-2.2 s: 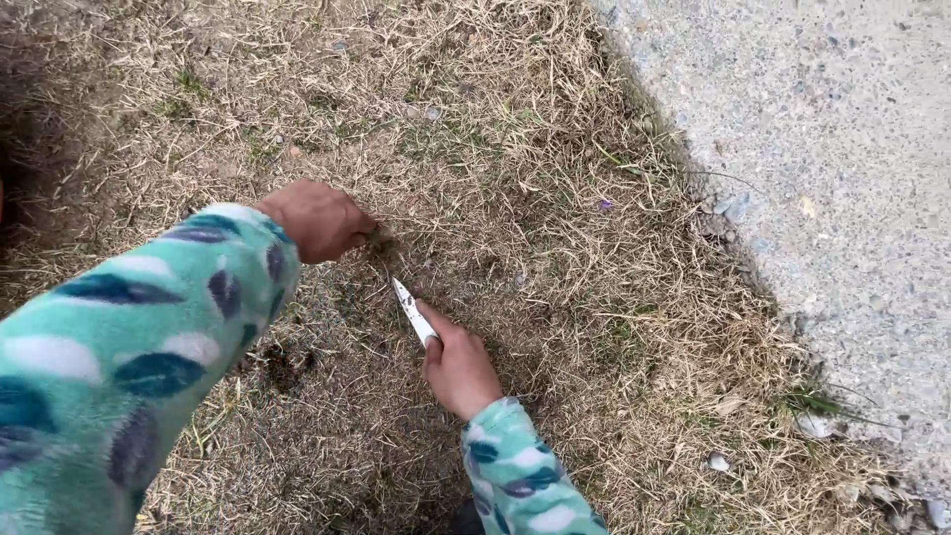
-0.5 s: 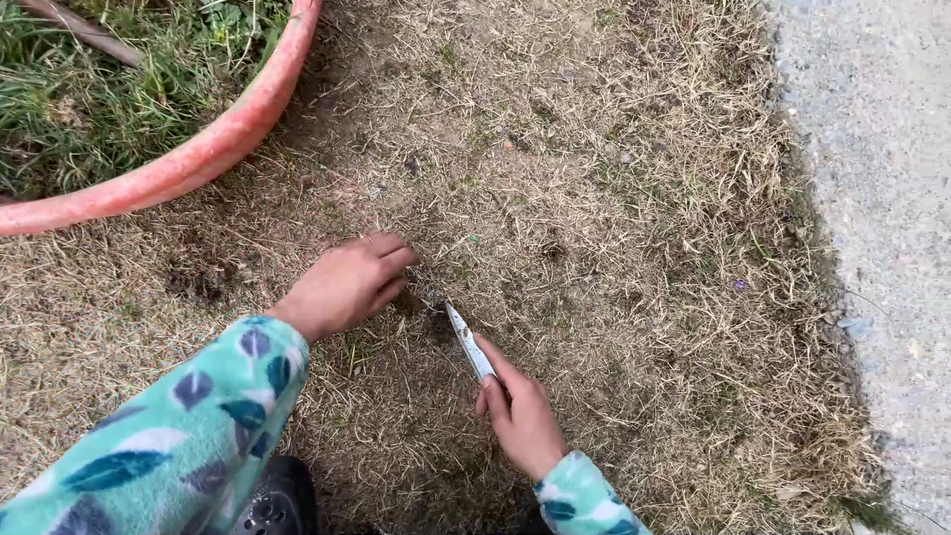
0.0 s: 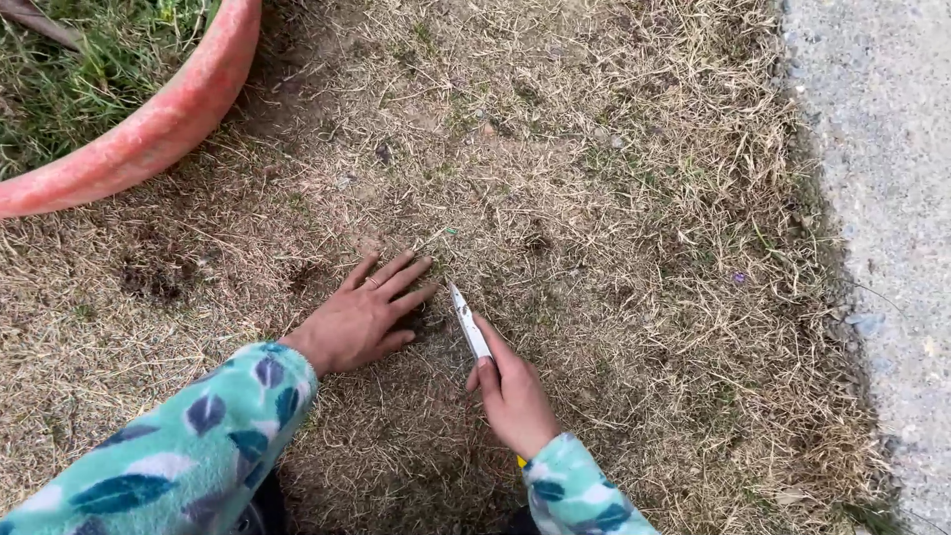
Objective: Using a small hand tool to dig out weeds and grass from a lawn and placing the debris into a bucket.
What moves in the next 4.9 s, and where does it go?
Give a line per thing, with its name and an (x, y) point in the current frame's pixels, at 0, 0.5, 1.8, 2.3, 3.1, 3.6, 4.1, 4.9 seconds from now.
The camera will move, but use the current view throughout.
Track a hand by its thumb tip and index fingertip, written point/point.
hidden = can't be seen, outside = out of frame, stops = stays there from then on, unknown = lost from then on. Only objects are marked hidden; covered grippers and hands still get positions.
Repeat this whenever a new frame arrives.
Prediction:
yellow-handled knife: (484, 361) (481, 318) (457, 357) (503, 379) (504, 384) (496, 377) (429, 360) (427, 386)
tiny weed sprig: (438, 267) (438, 267) (438, 267) (438, 267) (435, 259) (375, 249) (225, 192) hidden
left hand: (414, 341)/(440, 283) (408, 336)/(435, 292) (409, 336)/(434, 295) (430, 276)/(416, 258) (425, 274)/(417, 259) (383, 259)/(375, 254) (273, 194)/(262, 186) (322, 331)/(298, 339)
right hand: (477, 369)/(478, 314) (479, 323)/(467, 289) (452, 315)/(455, 288) (499, 360)/(489, 326) (502, 367)/(493, 330) (492, 364)/(487, 324) (418, 355)/(416, 303) (419, 386)/(412, 333)

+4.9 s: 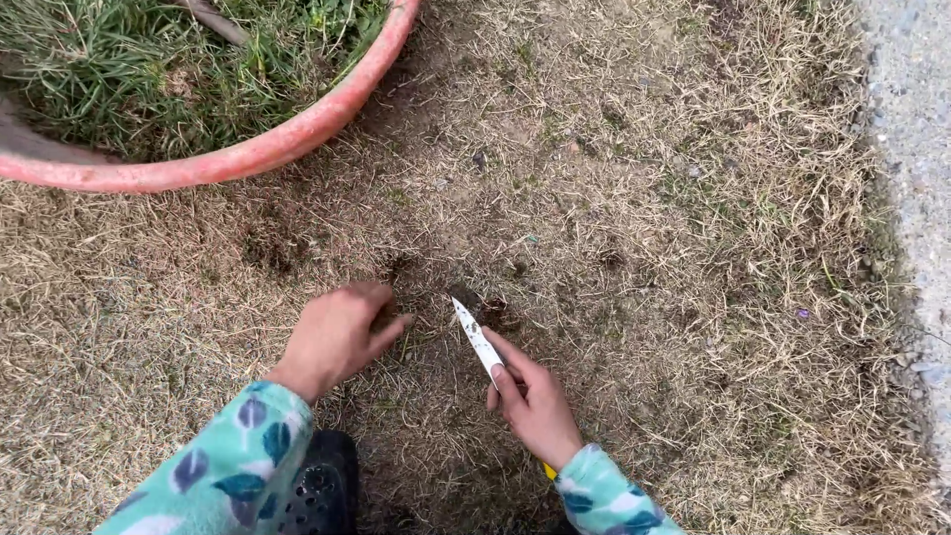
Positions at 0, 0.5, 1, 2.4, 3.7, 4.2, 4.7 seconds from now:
yellow-handled knife: (499, 379) (506, 393) (500, 393) (512, 390) (507, 404) stops
left hand: (410, 317)/(386, 322) (364, 311)/(348, 324) (353, 323)/(342, 310) (450, 274)/(453, 246) (453, 259)/(448, 255) (438, 266)/(453, 263) (429, 269)/(448, 250)
right hand: (493, 378)/(488, 329) (501, 394)/(493, 344) (493, 392)/(485, 344) (508, 390)/(501, 344) (504, 404)/(495, 360) stops

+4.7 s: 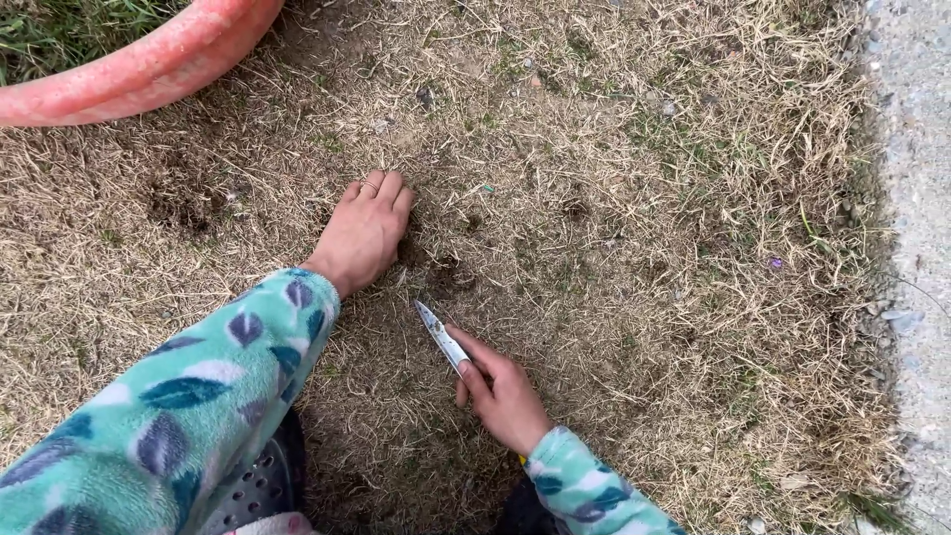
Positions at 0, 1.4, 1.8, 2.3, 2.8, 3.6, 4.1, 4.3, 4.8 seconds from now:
yellow-handled knife: (465, 372) (527, 350) (552, 373) (535, 370) (591, 372) (575, 359) (577, 378) (575, 381) (604, 371)
weed clump with soil and roots: hidden hidden (643, 276) (643, 276) (643, 276) (643, 276) (648, 267) (647, 270) (679, 266)
left hand: (380, 226)/(402, 205) (447, 270)/(507, 221) (463, 322)/(514, 290) (470, 339)/(510, 292) (504, 297)/(539, 268) (512, 287)/(540, 268) (539, 281)/(537, 271) (550, 278)/(537, 271) (554, 271)/(538, 276)
right hand: (462, 374)/(452, 327) (519, 355)/(521, 303) (545, 378)/(549, 330) (530, 354)/(532, 307) (589, 366)/(588, 323) (569, 320)/(568, 290) (571, 366)/(571, 323) (570, 372)/(569, 328) (601, 361)/(608, 319)

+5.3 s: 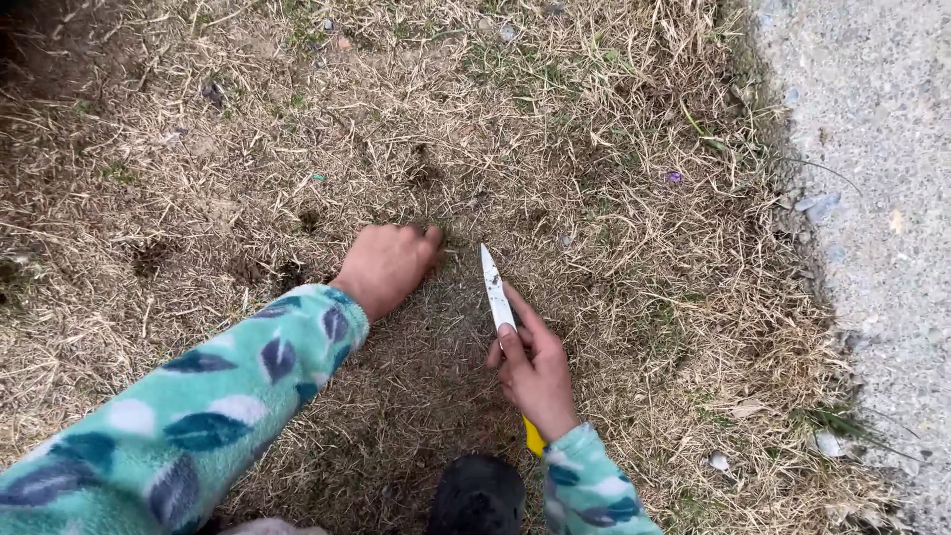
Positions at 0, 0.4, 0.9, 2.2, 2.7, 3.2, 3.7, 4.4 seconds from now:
yellow-handled knife: (510, 342) (506, 350) (444, 315) (264, 284) (249, 288) (283, 286) (251, 287) (306, 296)
weed clump with soil and roots: (447, 241) (434, 261) (246, 250) outside outside outside outside outside
left hand: (431, 257)/(419, 252) (428, 259)/(419, 263) (307, 227)/(319, 256) (139, 248)/(185, 244) (121, 230)/(163, 221) (167, 252)/(192, 236) (170, 259)/(213, 240) outside
right hand: (505, 329)/(507, 285) (502, 339)/(504, 292) (441, 327)/(435, 274) (286, 308)/(247, 260) (291, 322)/(242, 278) (308, 313)/(263, 265) (292, 314)/(241, 271) (315, 317)/(289, 260)

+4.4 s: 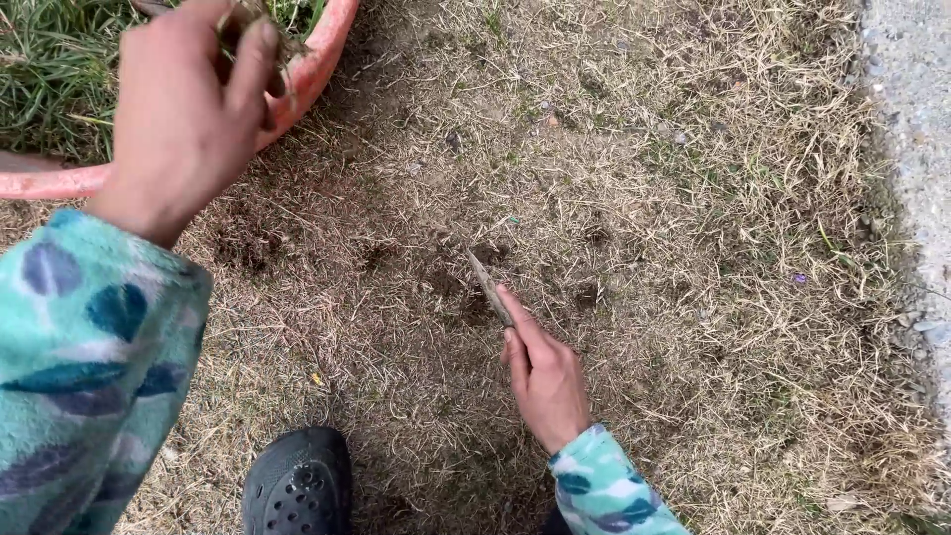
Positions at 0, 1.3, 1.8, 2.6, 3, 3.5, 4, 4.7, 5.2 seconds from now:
yellow-handled knife: (508, 321) (435, 206) (449, 150) (440, 289) (505, 325) (553, 313) (529, 324) (531, 293) (468, 301)
small grass tuft with roots: (367, 186) (367, 186) (367, 186) (370, 196) (373, 192) (476, 232) (479, 249) (446, 242) (239, 46)
left hand: (270, 40)/(269, 74) (356, 263)/(363, 213) (350, 271)/(358, 218) (359, 229)/(364, 189) (364, 204)/(361, 201) (457, 226)/(460, 228) (461, 238)/(465, 240) (425, 243)/(433, 241) (231, 63)/(226, 50)
right hand: (508, 339)/(506, 289) (451, 216)/(417, 197) (429, 164)/(405, 172) (433, 266)/(425, 239) (500, 308)/(488, 274) (550, 308)/(536, 261) (542, 330)/(524, 281) (536, 300)/(514, 254) (470, 308)/(451, 266)

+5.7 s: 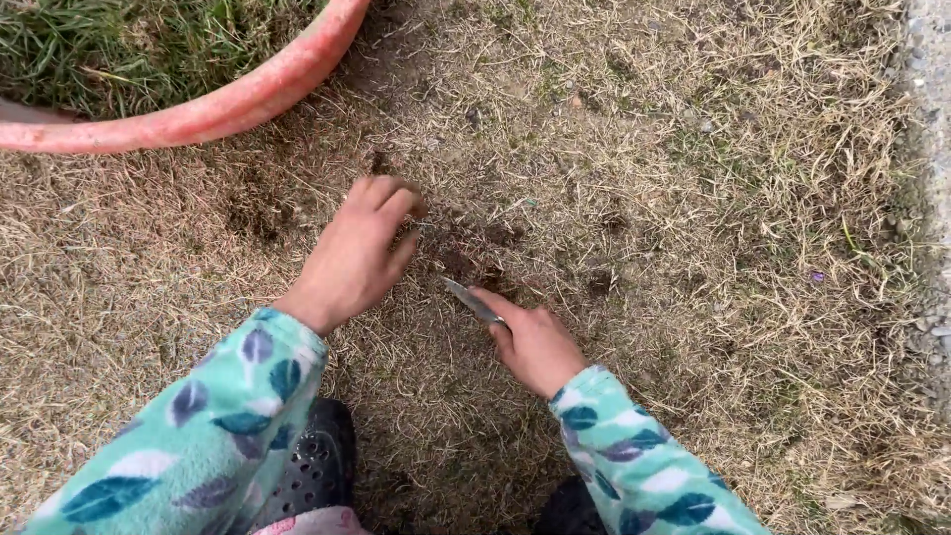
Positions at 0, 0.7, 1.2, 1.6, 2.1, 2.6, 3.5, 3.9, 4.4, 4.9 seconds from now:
yellow-handled knife: (501, 322) (512, 339) (528, 361) (544, 365) (547, 358) (555, 380) (736, 488) (784, 500) (790, 492) (773, 474)
left hand: (401, 235)/(412, 217) (445, 326)/(443, 298) (451, 314)/(438, 302) (458, 316)/(440, 310) (435, 176)/(406, 194) (327, 76)/(373, 0) (629, 347)/(637, 347) (697, 391)/(713, 392) (685, 431)/(731, 409) (677, 414)/(733, 408)
right hand: (498, 336)/(477, 298) (517, 353)/(496, 315) (516, 359)/(507, 319) (532, 360)/(524, 318) (538, 356)/(531, 312) (540, 388)/(535, 334) (719, 500)/(749, 469) (768, 516)/(795, 479) (773, 513)/(809, 473) (773, 483)/(788, 444)

